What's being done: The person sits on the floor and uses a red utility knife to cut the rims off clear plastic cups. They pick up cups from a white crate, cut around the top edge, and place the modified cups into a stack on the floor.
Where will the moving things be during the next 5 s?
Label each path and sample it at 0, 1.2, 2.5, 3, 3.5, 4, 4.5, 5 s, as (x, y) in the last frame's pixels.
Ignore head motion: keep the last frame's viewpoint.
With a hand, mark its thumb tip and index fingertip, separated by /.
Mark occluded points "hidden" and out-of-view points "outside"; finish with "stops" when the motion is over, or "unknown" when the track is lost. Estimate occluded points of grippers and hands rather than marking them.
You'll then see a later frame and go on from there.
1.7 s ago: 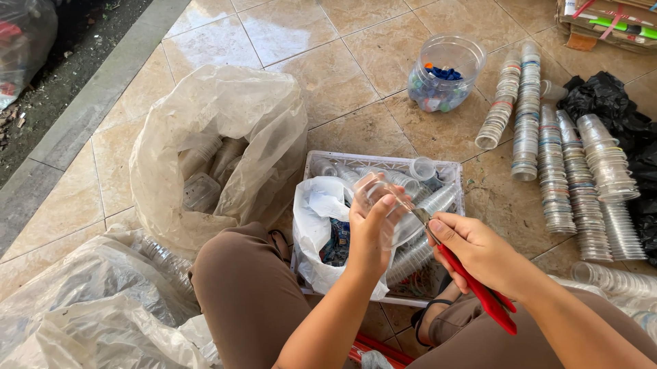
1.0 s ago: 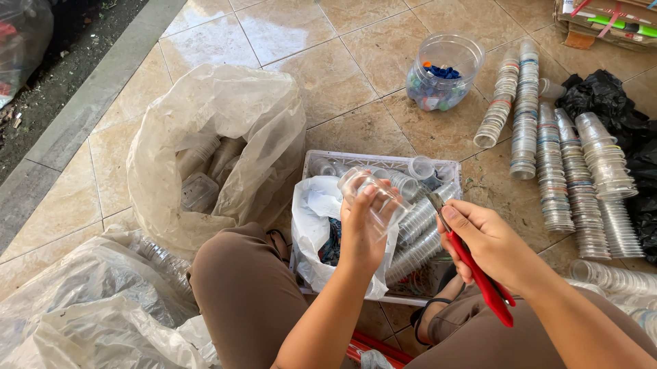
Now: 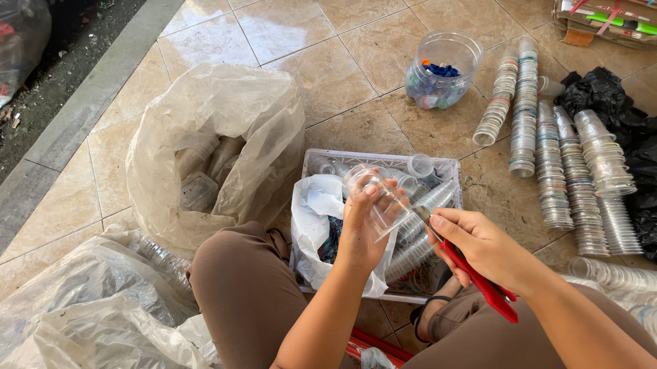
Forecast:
left hand: (372, 186)/(373, 173) (374, 190)/(367, 170) (391, 191)/(376, 179) (373, 184)/(357, 175) (358, 184)/(373, 176) (383, 190)/(356, 166) (370, 189)/(350, 167) (383, 191)/(358, 167)
right hand: (440, 222)/(419, 236) (436, 223)/(424, 247) (437, 226)/(419, 243) (440, 210)/(432, 239) (434, 213)/(434, 247) (442, 222)/(427, 240) (437, 211)/(429, 235) (437, 210)/(432, 235)

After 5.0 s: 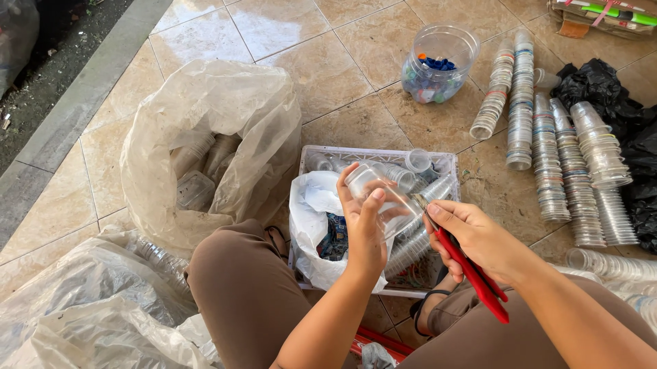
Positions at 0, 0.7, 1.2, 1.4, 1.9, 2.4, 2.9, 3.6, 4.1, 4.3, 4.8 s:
clear plastic cup: (383, 197) (375, 197) (373, 195) (376, 195) (370, 193) (371, 195) (373, 201) (370, 200) (365, 198) stops
red utility knife: (462, 261) (459, 262) (457, 263) (456, 262) (452, 256) (452, 261) (452, 259) (456, 262) (450, 259) stops
left hand: (378, 189)/(354, 165) (373, 186)/(344, 163) (375, 185)/(341, 162) (382, 187)/(348, 164) (371, 182)/(339, 162) (384, 189)/(342, 163) (390, 197)/(338, 170) (382, 193)/(346, 171) (371, 191)/(332, 173) (371, 192)/(331, 175) (367, 189)/(329, 178)
right hand: (433, 207)/(428, 232) (430, 210)/(426, 235) (428, 215)/(419, 234) (428, 217)/(412, 228) (430, 211)/(424, 228) (428, 216)/(420, 240) (429, 217)/(428, 248) (429, 223)/(436, 257) (424, 227)/(429, 256) stops

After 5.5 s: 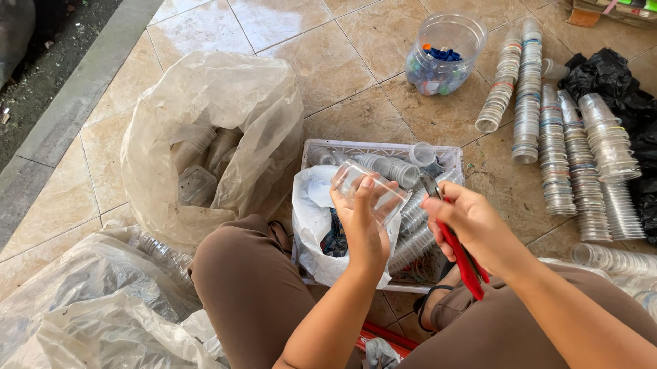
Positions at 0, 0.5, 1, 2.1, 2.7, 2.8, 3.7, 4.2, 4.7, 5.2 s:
clear plastic cup: (370, 192) (364, 194) (332, 191) (373, 185) (315, 179) (316, 179) (361, 186) (396, 189) (427, 210) (413, 217)
red utility knife: (454, 240) (439, 234) (420, 218) (420, 207) (406, 213) (407, 216) (431, 211) (452, 219) (471, 213) (477, 220)
small white plastic bag of scraps: (328, 227) (328, 227) (355, 230) (326, 229) (352, 226) (352, 226) (330, 221) stops
left hand: (367, 178)/(347, 171) (372, 181)/(328, 168) (301, 164)/(329, 159) (349, 164)/(374, 163) (286, 163)/(307, 156) (289, 163)/(310, 158) (332, 165)/(353, 179) (368, 175)/(363, 169) (409, 231)/(424, 172) (422, 259)/(420, 177)
right hand: (430, 199)/(431, 216) (410, 219)/(416, 229) (384, 197)/(385, 187) (403, 167)/(404, 165) (376, 203)/(382, 203) (376, 202)/(379, 205) (404, 193)/(402, 189) (427, 200)/(427, 203) (452, 192)/(450, 198) (453, 205)/(451, 209)

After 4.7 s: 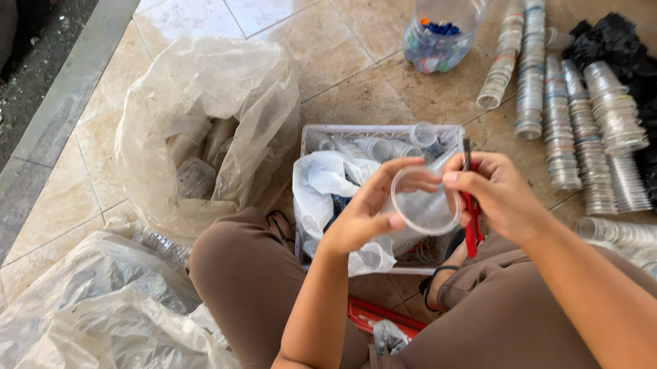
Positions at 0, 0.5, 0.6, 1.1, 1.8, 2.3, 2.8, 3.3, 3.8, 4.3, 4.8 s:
clear plastic cup: (424, 199) (410, 207) (408, 206) (431, 197) (402, 211) (358, 165) (299, 103) (399, 129) (442, 132) (414, 140) (414, 143)
red utility knife: (470, 200) (476, 207) (478, 214) (493, 203) (457, 203) (464, 182) (456, 162) (460, 144) (517, 149) (482, 149) (474, 144)
left hand: (405, 222)/(420, 160) (420, 250)/(416, 165) (421, 249)/(411, 163) (439, 231)/(435, 155) (417, 237)/(395, 176) unknown
right hand: (450, 179)/(449, 186) (451, 193)/(449, 196) (449, 194)/(450, 199) (463, 180)/(454, 178) (430, 192)/(421, 185) (461, 142)/(454, 138) (450, 126)/(439, 124) (488, 98)/(449, 120) (540, 134)/(486, 143) (468, 172)/(459, 150) (446, 169)/(448, 145)

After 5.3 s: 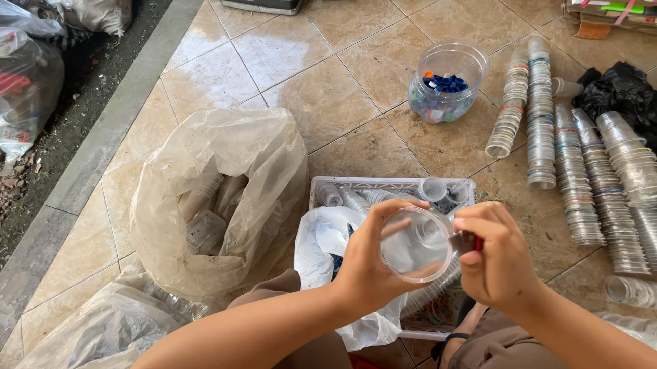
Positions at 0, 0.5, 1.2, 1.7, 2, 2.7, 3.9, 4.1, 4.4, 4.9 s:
clear plastic cup: (418, 244) (430, 249) (408, 220) (411, 251) (416, 259) (417, 272) (405, 254) (408, 261) (410, 265) (409, 268)
red utility knife: (469, 242) (483, 247) (470, 246) (461, 251) (455, 242) (458, 255) (450, 244) (447, 250) (447, 254) (446, 266)
left hand: (437, 273)/(413, 207) (430, 267)/(416, 219) (385, 216)/(393, 191) (406, 220)/(417, 219) (415, 224)/(429, 218) (420, 235)/(448, 227) (407, 221)/(439, 212) (414, 229)/(442, 223) (416, 234)/(442, 228) (415, 236)/(445, 230)
right hand: (461, 252)/(462, 219) (490, 221)/(463, 223) (442, 264)/(442, 252) (455, 231)/(444, 243) (446, 231)/(444, 240) (447, 244)/(456, 258) (442, 231)/(447, 248) (434, 239)/(440, 251) (434, 246)/(440, 254) (434, 256)/(442, 263)

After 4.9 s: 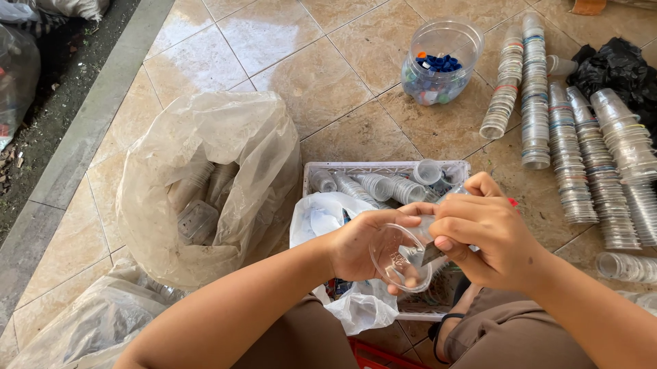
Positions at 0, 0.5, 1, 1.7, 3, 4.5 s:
clear plastic cup: (406, 252) (402, 240) (406, 217) (406, 232) (402, 240) (403, 233)
red utility knife: (443, 248) (451, 225) (445, 215) (454, 223) (456, 230) (459, 231)
left hand: (411, 219)/(441, 213) (405, 206)/(439, 197) (400, 188)/(420, 165) (405, 198)/(428, 185) (406, 207)/(429, 197) (406, 197)/(435, 189)
right hand: (431, 238)/(439, 245) (437, 219)/(438, 219) (440, 202)/(435, 219) (441, 208)/(438, 217) (436, 216)/(429, 225) (440, 218)/(429, 222)

